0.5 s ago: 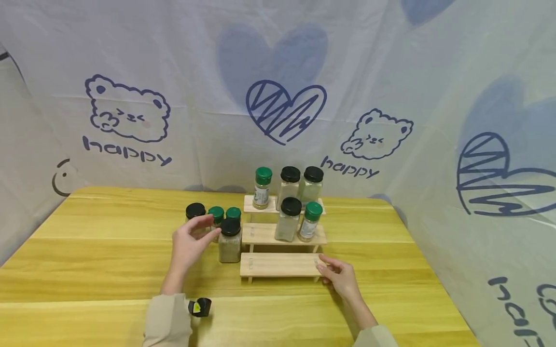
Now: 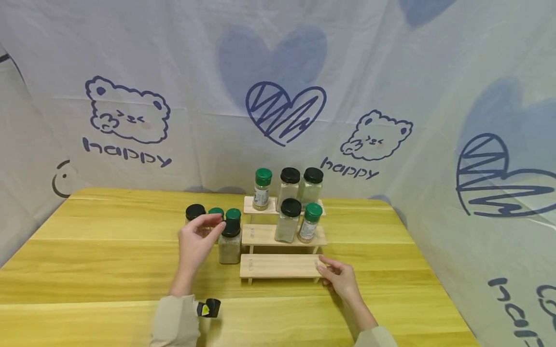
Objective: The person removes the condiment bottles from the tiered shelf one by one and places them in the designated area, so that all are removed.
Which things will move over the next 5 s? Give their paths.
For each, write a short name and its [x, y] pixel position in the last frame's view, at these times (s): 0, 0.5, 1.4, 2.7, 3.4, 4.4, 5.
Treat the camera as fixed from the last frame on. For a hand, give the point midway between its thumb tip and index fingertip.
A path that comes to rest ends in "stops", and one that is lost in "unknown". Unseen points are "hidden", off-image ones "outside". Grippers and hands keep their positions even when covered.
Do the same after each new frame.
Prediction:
black-capped square spice jar: [288, 221] [288, 221] [288, 221] [288, 220] [288, 221] [276, 224] [262, 233]
left hand: [225, 218] [245, 217] [269, 209] [284, 213] [287, 213] [274, 214] [262, 224]

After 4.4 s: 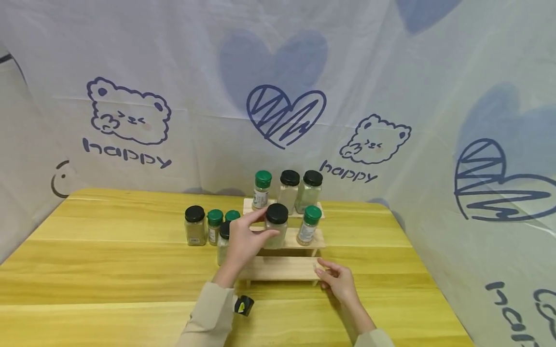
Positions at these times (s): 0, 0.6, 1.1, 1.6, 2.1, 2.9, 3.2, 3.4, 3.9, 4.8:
black-capped square spice jar: [275, 227] [261, 235] [249, 241] [234, 246] [223, 247] [205, 248] stops
left hand: [274, 216] [261, 226] [246, 233] [233, 237] [221, 238] [205, 239] [205, 237] [206, 237] [206, 237] [201, 234]

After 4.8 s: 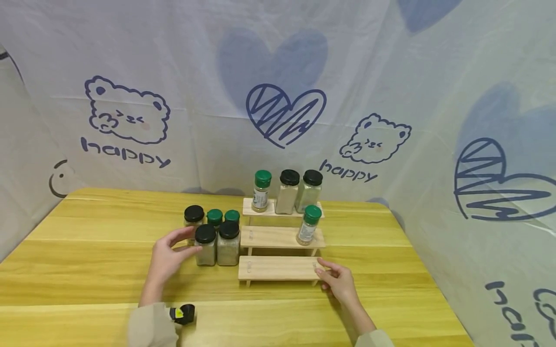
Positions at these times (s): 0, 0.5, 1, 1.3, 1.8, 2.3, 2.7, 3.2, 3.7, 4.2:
left hand: [200, 234] [194, 233] [208, 229] [224, 228] [249, 229] [267, 228] [281, 224] [294, 218] [304, 218] [308, 217]

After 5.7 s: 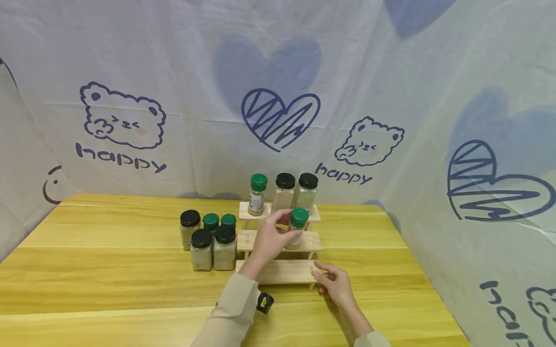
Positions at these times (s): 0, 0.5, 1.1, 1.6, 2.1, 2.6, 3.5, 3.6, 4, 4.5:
green-capped round spice bottle: [296, 227] [284, 230] [267, 237] [252, 242] [239, 247] [220, 252] [186, 252] [185, 252] [176, 248] [178, 245]
left hand: [296, 218] [285, 220] [268, 226] [253, 232] [240, 237] [220, 242] [189, 243] [187, 243] [178, 241] [180, 236]

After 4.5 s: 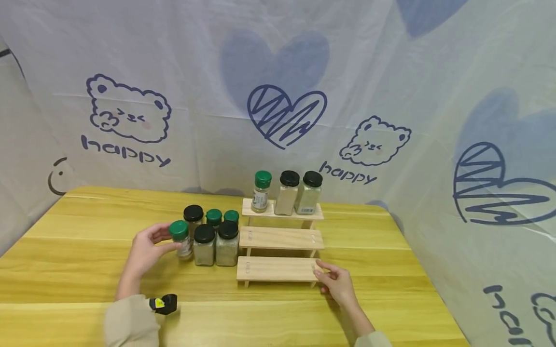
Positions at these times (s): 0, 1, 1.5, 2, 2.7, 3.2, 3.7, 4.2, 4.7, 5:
left hand: [183, 231] [187, 232] [184, 233] [174, 226] [200, 220] [219, 217] [232, 212] [243, 202] [252, 190] [256, 185]

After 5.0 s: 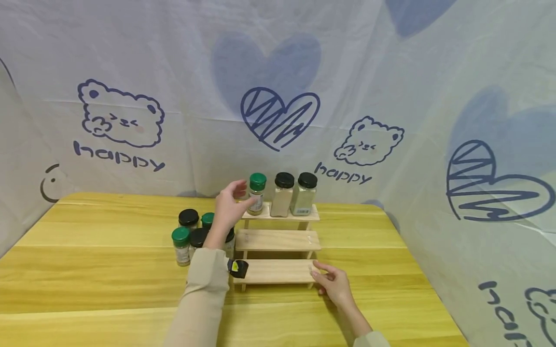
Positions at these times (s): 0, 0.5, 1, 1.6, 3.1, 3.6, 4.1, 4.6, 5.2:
green-capped round spice bottle: [256, 194] [256, 194] [257, 194] [255, 196] [247, 218] [244, 230] [239, 239] [230, 248] [224, 257]
left hand: [251, 187] [257, 187] [257, 189] [257, 190] [249, 213] [246, 224] [242, 233] [234, 241] [227, 248]

